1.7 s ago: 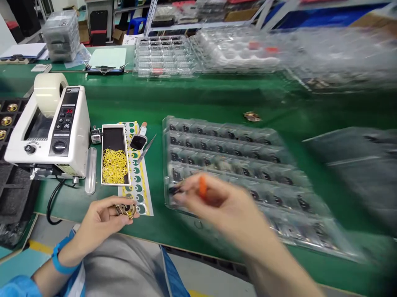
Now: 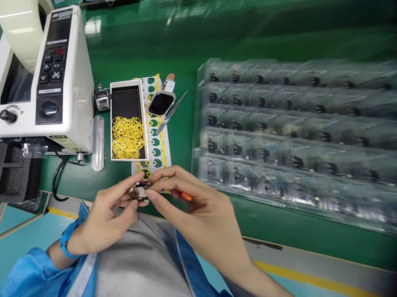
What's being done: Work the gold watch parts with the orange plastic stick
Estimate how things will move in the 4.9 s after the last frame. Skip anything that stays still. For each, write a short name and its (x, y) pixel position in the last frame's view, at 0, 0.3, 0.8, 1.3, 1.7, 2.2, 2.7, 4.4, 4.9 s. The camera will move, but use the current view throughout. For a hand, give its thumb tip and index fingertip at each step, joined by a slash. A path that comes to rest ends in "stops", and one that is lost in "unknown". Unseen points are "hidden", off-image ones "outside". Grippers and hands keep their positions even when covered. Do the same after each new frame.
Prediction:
orange plastic stick: (185, 196) (176, 197) (170, 198) (164, 190) (185, 246) (180, 233) (181, 233) (179, 214) (196, 216)
gold watch case: (140, 191) (138, 188) (139, 186) (137, 187) (130, 185) (136, 199) (137, 200) (137, 205) (152, 212)
left hand: (137, 201)/(145, 172) (141, 194)/(145, 172) (143, 192)/(148, 175) (143, 186)/(143, 176) (133, 184)/(136, 188) (148, 201)/(138, 185) (141, 203)/(151, 190) (125, 204)/(139, 198) (24, 167)/(55, 163)
right hand: (148, 189)/(148, 199) (147, 186)/(146, 195) (148, 186)/(146, 195) (144, 183)/(144, 186) (155, 199)/(148, 194) (149, 200)/(140, 199) (149, 203)/(143, 203) (147, 209)/(142, 217) unknown

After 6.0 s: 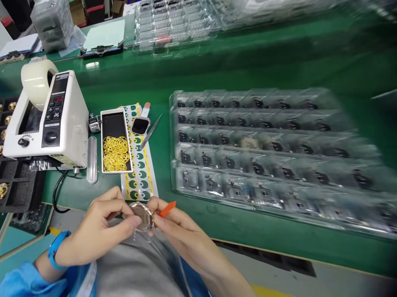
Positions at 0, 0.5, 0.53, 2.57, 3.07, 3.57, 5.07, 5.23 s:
orange plastic stick: (165, 211) (163, 208) (163, 208) hidden (149, 220) (163, 230) (149, 233) (167, 235)
gold watch case: (142, 217) (141, 215) (141, 215) (217, 78) stops
gold watch case: (3, 190) (3, 190) (3, 190) (1, 196) (108, 185) (119, 191) (121, 193) (123, 194)
left hand: (138, 216)/(135, 233) (136, 214)/(133, 229) (137, 214)/(133, 229) outside (103, 192)/(104, 176) (113, 197)/(114, 179) (116, 199)/(116, 178) (119, 200)/(119, 177)

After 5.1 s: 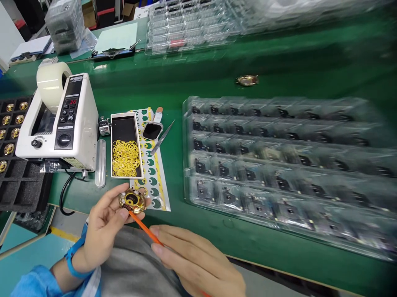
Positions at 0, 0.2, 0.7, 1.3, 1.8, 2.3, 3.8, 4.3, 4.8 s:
orange plastic stick: (163, 246) (185, 252) (161, 244) (209, 260) (151, 223) (138, 165) (185, 247) (184, 208) (175, 202)
gold watch case: (132, 200) (134, 201) (133, 203) (127, 212) (136, 212) (115, 192) (138, 203) (140, 202) (139, 198)
small black and silver watch module: hidden hidden hidden hidden hidden hidden (141, 221) (142, 205) (139, 200)
left hand: (128, 207)/(128, 184) (130, 208)/(131, 184) (131, 203)/(132, 187) (137, 211)/(136, 206) (133, 220)/(144, 195) (117, 200)/(114, 182) (147, 211)/(139, 223) (133, 210)/(139, 184) (135, 207)/(141, 184)
right hand: (169, 254)/(151, 250) (173, 248)/(156, 240) (154, 231)/(137, 227) (180, 238)/(160, 231) (142, 206)/(137, 210) (145, 170)/(141, 176) (168, 219)/(147, 222) (149, 203)/(150, 213) (145, 197)/(144, 207)

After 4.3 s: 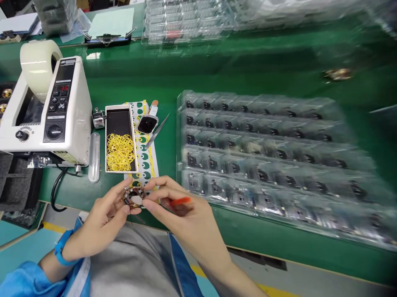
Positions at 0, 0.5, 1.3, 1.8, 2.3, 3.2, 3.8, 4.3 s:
orange plastic stick: (179, 201) (170, 196) (154, 194) (162, 227) (157, 220) (153, 217) (148, 218) (163, 221)
gold watch case: (135, 196) (134, 193) (130, 189) (123, 190) (126, 197) (123, 198) (121, 198) (124, 200)
left hand: (128, 205)/(134, 179) (130, 202)/(136, 178) (135, 188)/(130, 179) (124, 189)/(127, 191) (132, 196)/(127, 188) (130, 199)/(135, 191) (129, 198)/(129, 190) (132, 197)/(123, 195)
right hand: (144, 197)/(145, 207) (140, 191)/(139, 202) (139, 187)/(141, 185) (142, 205)/(135, 207) (137, 198)/(129, 194) (136, 202)/(128, 199) (131, 198)/(127, 198) (137, 196)/(132, 204)

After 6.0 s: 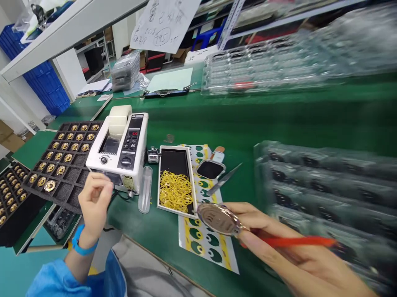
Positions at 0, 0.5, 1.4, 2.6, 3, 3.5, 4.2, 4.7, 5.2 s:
orange plastic stick: hidden (273, 218) (269, 221) (281, 119) (295, 164) (364, 275) (320, 296) (254, 270) (356, 287)
gold watch case: hidden (210, 216) (211, 220) hidden outside stops
gold watch case: (85, 148) hidden hidden (81, 150) (77, 140) (194, 195) (207, 196) (208, 203) (198, 210)
piece of clear tape: (112, 181) (218, 217) (220, 222) hidden hidden hidden hidden hidden hidden
left hand: (113, 179)/(113, 188) (214, 218)/(201, 230) (210, 218)/(202, 229) (86, 147)/(84, 146) (83, 134)/(83, 136) (198, 199)/(189, 180) (202, 201)/(199, 183) (204, 205)/(208, 193) (209, 217)/(208, 212)

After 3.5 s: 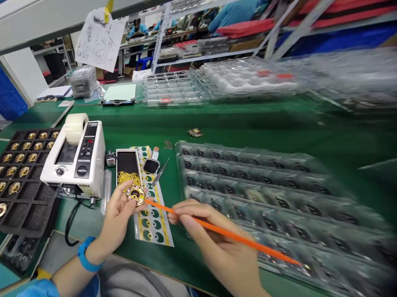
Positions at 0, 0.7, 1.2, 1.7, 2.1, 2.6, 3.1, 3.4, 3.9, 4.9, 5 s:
orange plastic stick: (217, 230) (205, 253) (176, 245) (216, 239) (168, 229) (173, 210) (276, 163) (278, 168) (181, 208) stops
gold watch case: (136, 196) (144, 194) (145, 200) (139, 208) (145, 207) (126, 196) (124, 193) (137, 195) (145, 200) (147, 205) (148, 204)
small black and silver watch module: hidden hidden hidden hidden hidden hidden hidden (266, 177) (156, 211) (148, 208) (148, 207)
left hand: (140, 197)/(136, 180) (144, 197)/(142, 182) (146, 201)/(148, 189) (150, 210)/(149, 206) (146, 218)/(155, 199) (129, 204)/(127, 187) (128, 199)/(121, 183) (138, 200)/(133, 181) (158, 208)/(152, 225) (146, 215)/(148, 192) (145, 215)/(149, 192)
right hand: (183, 211)/(173, 218) (171, 230)/(156, 225) (166, 230)/(144, 220) (189, 219)/(164, 215) (155, 209)/(150, 209) (148, 204)/(152, 216) (274, 169)/(271, 175) (275, 176)/(277, 181) (160, 206)/(157, 213) (153, 204)/(155, 215) (154, 203)/(155, 215)

